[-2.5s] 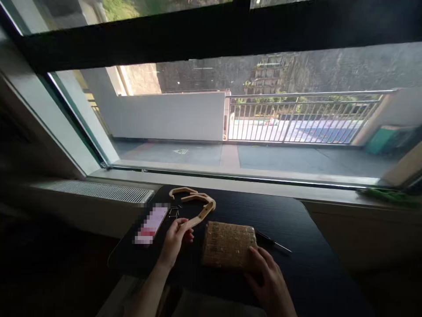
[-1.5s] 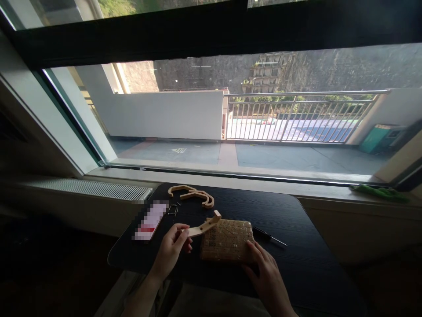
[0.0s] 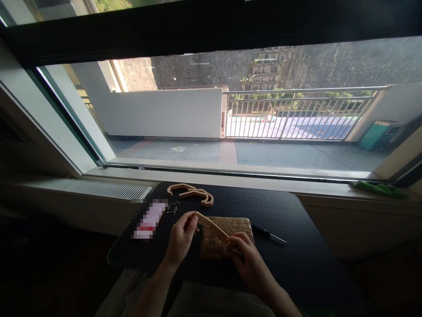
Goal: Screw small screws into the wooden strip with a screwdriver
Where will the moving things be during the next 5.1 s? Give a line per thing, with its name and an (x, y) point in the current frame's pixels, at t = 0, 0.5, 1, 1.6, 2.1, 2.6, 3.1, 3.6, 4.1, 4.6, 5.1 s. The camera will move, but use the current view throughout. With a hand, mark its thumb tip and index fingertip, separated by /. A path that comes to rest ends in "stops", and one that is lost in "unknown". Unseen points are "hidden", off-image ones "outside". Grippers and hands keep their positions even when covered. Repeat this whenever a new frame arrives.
wooden hook strip with two holes: (212, 225) (220, 227) (220, 231) (219, 226) (219, 227) (211, 226) (211, 249) (210, 238) (215, 239) stops
left hand: (198, 217)/(198, 213) (207, 231)/(206, 219) (212, 239)/(214, 227) (222, 257)/(221, 237) (220, 251)/(218, 241) (202, 242)/(202, 236) (195, 234)/(201, 223) (202, 217)/(201, 206) (211, 216)/(213, 211) (216, 226)/(217, 215) (207, 225)/(209, 219)
right hand: (232, 251)/(225, 244) (230, 250)/(227, 248) (229, 250)/(226, 247) (222, 248)/(219, 244) (217, 248)/(214, 242) (236, 240)/(236, 222) (237, 246)/(231, 239) (226, 265)/(215, 257) (219, 268)/(212, 261) (211, 272)/(208, 265) (237, 252)/(228, 247)

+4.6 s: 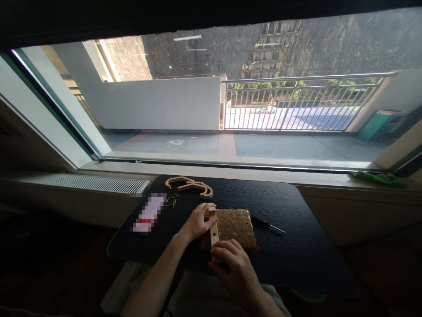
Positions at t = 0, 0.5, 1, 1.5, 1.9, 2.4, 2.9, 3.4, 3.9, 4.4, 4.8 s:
wooden hook strip with two holes: (214, 232) (216, 233) (218, 230) (213, 218) (213, 218) (212, 216) (211, 215) (212, 223) (212, 231) stops
left hand: (215, 218)/(217, 207) (206, 217)/(208, 212) (206, 237)/(204, 231) (218, 238)/(208, 241) (201, 227)/(207, 226) (211, 227)/(215, 217) (215, 227)/(214, 223) (201, 231)/(200, 219) (210, 225)/(216, 220) (213, 225)/(217, 221) (213, 225)/(217, 221)
right hand: (211, 263)/(208, 256) (236, 243)/(227, 238) (236, 222)/(233, 212) (221, 230)/(209, 228) (223, 233)/(210, 231) (226, 233)/(212, 227) (221, 244)/(217, 221) (233, 213)/(223, 203) (218, 207)/(213, 204) (231, 215)/(225, 208) (223, 223)/(216, 223)

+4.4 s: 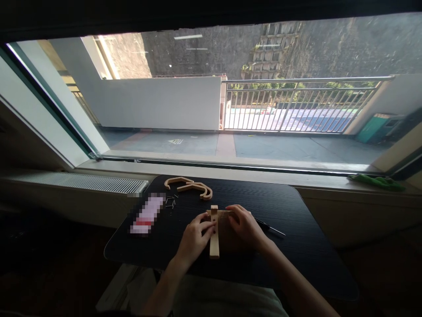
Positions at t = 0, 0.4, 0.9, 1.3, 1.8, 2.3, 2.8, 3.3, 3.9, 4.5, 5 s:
left hand: (212, 227)/(217, 223) (213, 228)/(217, 223) (212, 227)/(215, 217) (212, 228)/(214, 217) (212, 229)/(215, 218) (212, 228)/(215, 218) (211, 228)/(214, 215) (211, 228)/(213, 215) (212, 229)/(215, 215) (209, 225)/(209, 212) (186, 209)/(187, 203)
right hand: (231, 217)/(225, 210) (223, 225)/(216, 225) (220, 227)/(213, 224) (222, 229)/(213, 224) (260, 220)/(255, 211) (257, 224)/(254, 220) stops

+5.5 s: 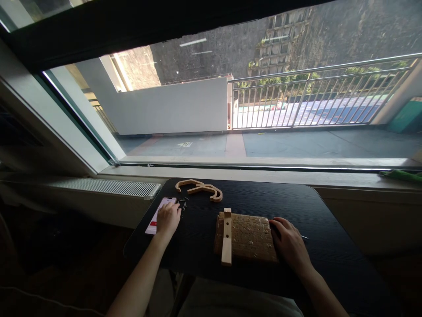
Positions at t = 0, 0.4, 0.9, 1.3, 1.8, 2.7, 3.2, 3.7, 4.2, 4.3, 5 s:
black-handled screwdriver: (304, 237) (304, 237) (304, 237) (304, 237) (304, 237) (304, 237) (279, 232) (284, 229) stops
small screw: hidden hidden hidden hidden hidden hidden (208, 211) (213, 219) (210, 222) (210, 221) (203, 222)
left hand: (179, 208)/(180, 205) (179, 207)/(182, 205) (182, 209)/(183, 212) (181, 210)/(182, 212) (179, 210)/(181, 214) (190, 208)/(194, 207) (208, 210)/(206, 208) (214, 218)/(210, 217) (209, 222)/(206, 222) (208, 223)/(206, 221) (201, 225)/(205, 218)
right hand: (271, 227)/(268, 221) (271, 228)/(267, 222) (271, 227)/(267, 222) (271, 227)/(267, 222) (271, 227)/(267, 222) (271, 228)/(267, 222) (275, 226)/(272, 223) (278, 225)/(276, 218) stops

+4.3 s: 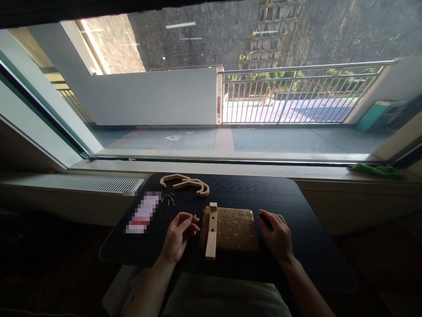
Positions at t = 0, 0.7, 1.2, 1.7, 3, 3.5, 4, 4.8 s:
black-handled screwdriver: (266, 221) (265, 221) (266, 221) (228, 228) (213, 223) (217, 224) stops
small screw: (195, 217) (188, 217) (187, 216) (185, 218) hidden hidden (203, 211) hidden
left hand: (193, 218)/(191, 217) (186, 221)/(190, 213) (186, 221)/(188, 211) (184, 224)/(186, 214) (190, 224)/(192, 215) (193, 218)/(191, 213) (203, 211)/(202, 209) (208, 216)/(211, 215)
right hand: (260, 217)/(258, 211) (260, 218)/(257, 211) (261, 218)/(258, 211) (220, 227)/(215, 223) (206, 225)/(205, 220) (211, 226)/(211, 217) (210, 226)/(210, 216) (209, 227)/(208, 215)

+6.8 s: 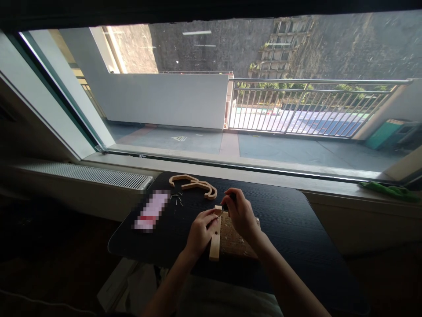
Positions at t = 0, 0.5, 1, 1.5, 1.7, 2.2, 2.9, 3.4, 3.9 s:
black-handled screwdriver: (230, 200) (227, 201) (221, 201) stops
right hand: (226, 198)/(225, 195) (223, 199)/(222, 197) (217, 201)/(215, 200) (218, 203)/(211, 197) (221, 201)/(214, 195) (221, 201)/(216, 195) (221, 202)/(217, 195) (218, 203)/(218, 196) (219, 204)/(215, 198)

